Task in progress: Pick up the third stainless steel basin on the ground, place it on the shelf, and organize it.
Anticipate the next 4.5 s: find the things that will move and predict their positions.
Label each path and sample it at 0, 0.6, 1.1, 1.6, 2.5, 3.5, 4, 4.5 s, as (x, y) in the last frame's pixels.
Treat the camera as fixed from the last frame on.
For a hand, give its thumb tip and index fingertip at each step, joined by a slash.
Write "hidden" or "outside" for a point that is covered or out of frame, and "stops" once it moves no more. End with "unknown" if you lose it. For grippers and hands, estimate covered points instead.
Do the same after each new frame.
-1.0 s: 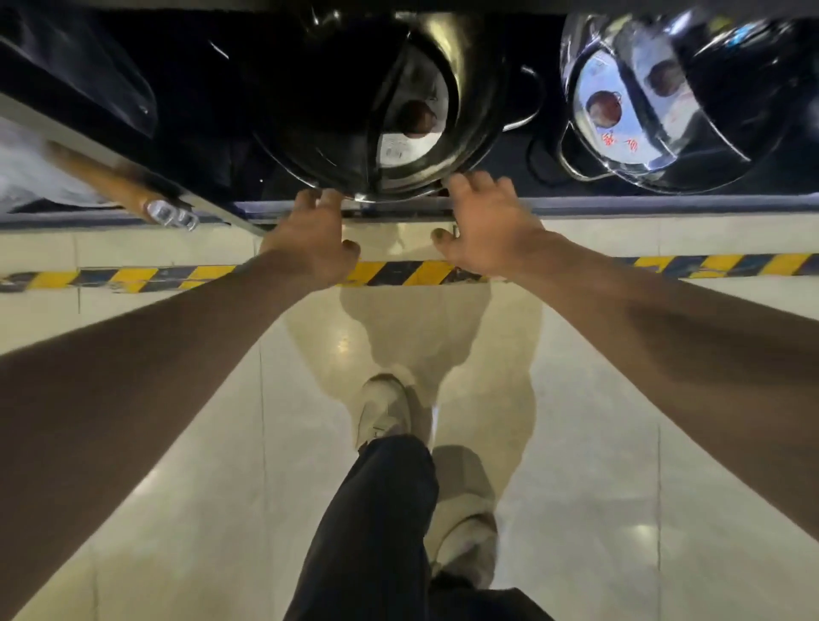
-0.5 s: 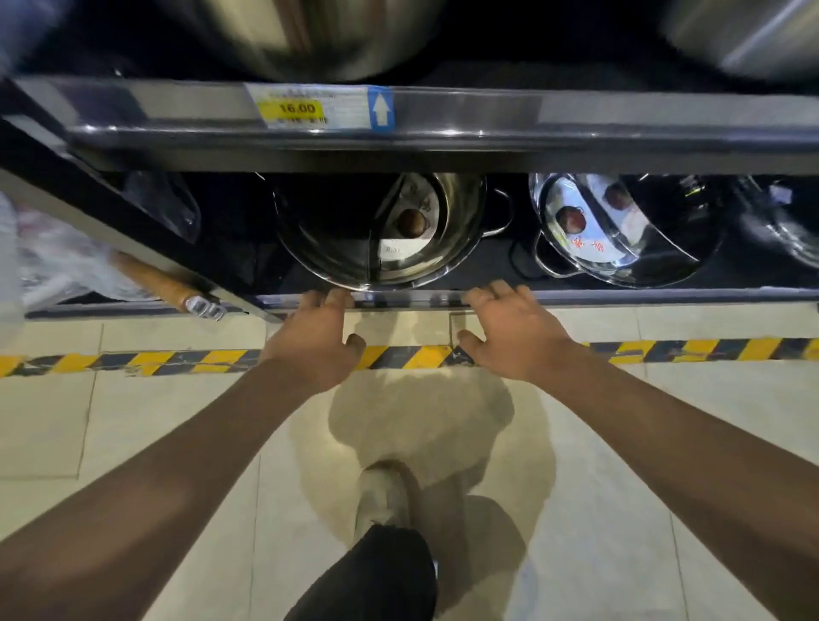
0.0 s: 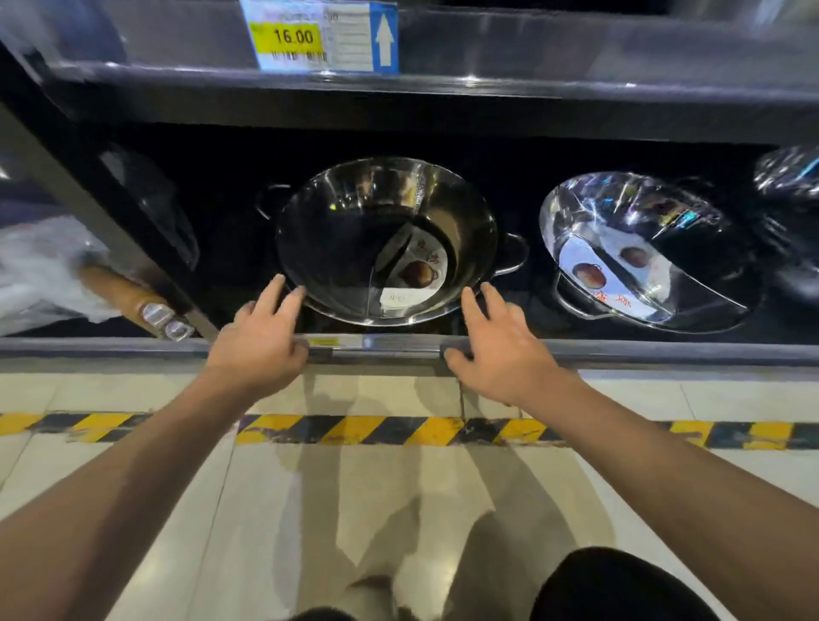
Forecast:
large divided stainless steel basin: (386, 241) (364, 238) (365, 243) (365, 243) (365, 243) hidden hidden hidden
left hand: (298, 343)/(298, 286) (331, 364)/(323, 298) (580, 365)/(613, 302) (529, 338)/(559, 272) (559, 335)/(583, 276) outside outside outside
right hand: (447, 345)/(468, 284) (499, 330)/(506, 266) (712, 379)/(731, 316) (644, 387)/(664, 321) (651, 394)/(665, 321) outside outside outside

